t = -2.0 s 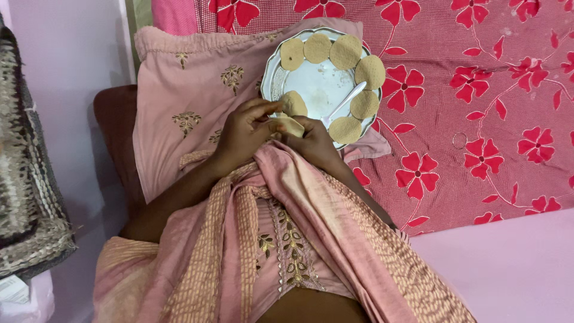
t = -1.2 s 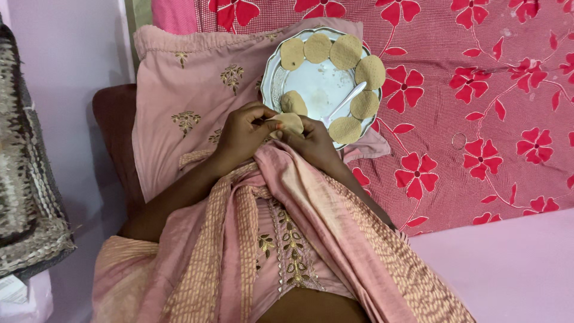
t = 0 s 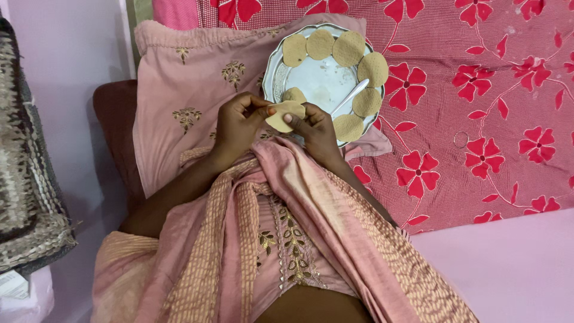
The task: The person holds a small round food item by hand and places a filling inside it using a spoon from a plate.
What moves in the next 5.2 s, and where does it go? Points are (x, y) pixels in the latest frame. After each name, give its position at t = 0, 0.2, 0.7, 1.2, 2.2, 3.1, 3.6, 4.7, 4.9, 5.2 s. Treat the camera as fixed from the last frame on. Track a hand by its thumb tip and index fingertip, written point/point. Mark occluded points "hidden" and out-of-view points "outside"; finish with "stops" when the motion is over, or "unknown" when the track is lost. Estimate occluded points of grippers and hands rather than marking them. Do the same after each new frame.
left hand: (273, 109)/(270, 108) (265, 101)/(273, 95) (272, 105)/(273, 105) (274, 111)/(274, 109) (270, 103)/(276, 100) (283, 115)/(283, 111) (273, 103)/(279, 96) (282, 114)/(282, 109) (280, 111)/(280, 108) (284, 117)/(282, 114)
right hand: (288, 117)/(285, 115) (291, 116)/(288, 113) (288, 123)/(284, 120) (288, 123)/(283, 119) (286, 125)/(282, 121) (288, 127)/(281, 119) (282, 126)/(277, 120) (281, 123)/(277, 129) stops

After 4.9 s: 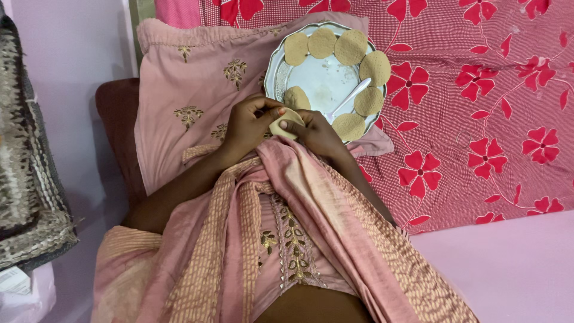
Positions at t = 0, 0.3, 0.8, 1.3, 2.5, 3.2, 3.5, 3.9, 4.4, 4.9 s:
small round dough disc: (287, 123) (290, 124) (289, 121) (293, 120) (292, 122) (288, 120) (293, 116) (293, 112) (290, 118) (289, 120)
right hand: (284, 124)/(279, 129) (284, 126)/(279, 126) (288, 119)/(281, 117) (293, 118)/(289, 115) (294, 118)/(289, 113) (292, 117)/(288, 114) (297, 112)/(295, 110) (295, 113)/(295, 104) (291, 120)/(290, 110) (289, 121)/(286, 114)

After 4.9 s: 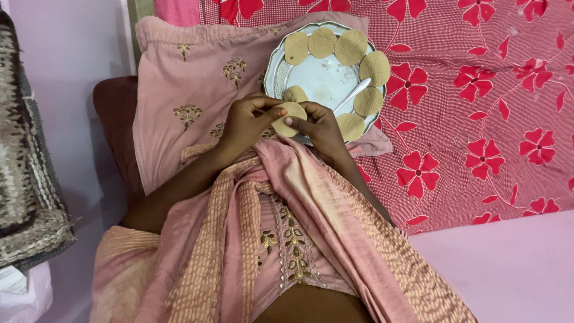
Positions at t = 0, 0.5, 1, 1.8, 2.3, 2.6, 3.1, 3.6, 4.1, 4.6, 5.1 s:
left hand: (283, 111)/(283, 103) (275, 103)/(279, 94) (279, 105)/(282, 96) (282, 116)/(280, 112) (285, 122)/(285, 113) (279, 122)/(281, 116) (282, 117)/(282, 113) (282, 119)/(285, 108) (280, 117)/(276, 115) (282, 119)/(280, 116) (285, 124)/(280, 102)

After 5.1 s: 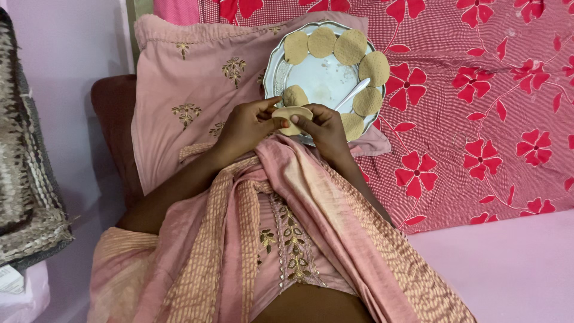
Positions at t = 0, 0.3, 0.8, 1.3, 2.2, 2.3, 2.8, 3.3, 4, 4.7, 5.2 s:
left hand: (286, 123)/(281, 102) (276, 114)/(277, 109) (284, 118)/(284, 99) (277, 111)/(281, 102) (281, 117)/(286, 102) (284, 120)/(285, 112) (275, 116)/(283, 110) (279, 115)/(278, 110) (278, 113)/(281, 94) (280, 116)/(276, 113) (281, 112)/(282, 97)
right hand: (296, 119)/(293, 116) (289, 126)/(287, 115) (289, 124)/(286, 116) (289, 124)/(285, 114) (286, 127)/(286, 117) (285, 127)/(285, 119) (283, 128)/(282, 121) (285, 128)/(283, 118) (291, 123)/(287, 115) (290, 127)/(284, 121) (285, 126)/(282, 116)

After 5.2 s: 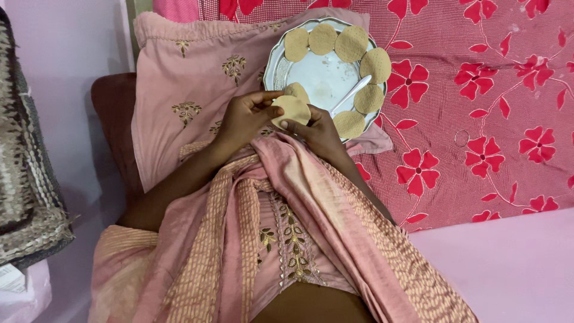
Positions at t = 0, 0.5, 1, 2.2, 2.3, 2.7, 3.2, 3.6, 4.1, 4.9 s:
left hand: (281, 110)/(283, 95) (282, 111)/(280, 107) (280, 110)/(280, 107) (281, 111)/(282, 96) (282, 113)/(281, 107) (278, 105)/(275, 104) (278, 104)/(275, 104) (279, 106)/(281, 88) (280, 105)/(278, 102) (281, 109)/(280, 103)

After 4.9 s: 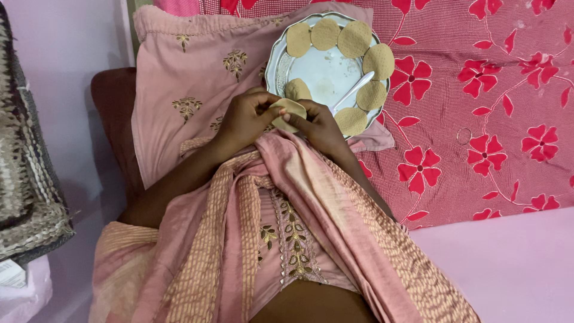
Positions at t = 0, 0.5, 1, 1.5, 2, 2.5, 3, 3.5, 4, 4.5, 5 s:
small round dough disc: (289, 114) (290, 112) (287, 118) (288, 117) (290, 112) (292, 113) (295, 103) (290, 113) stops

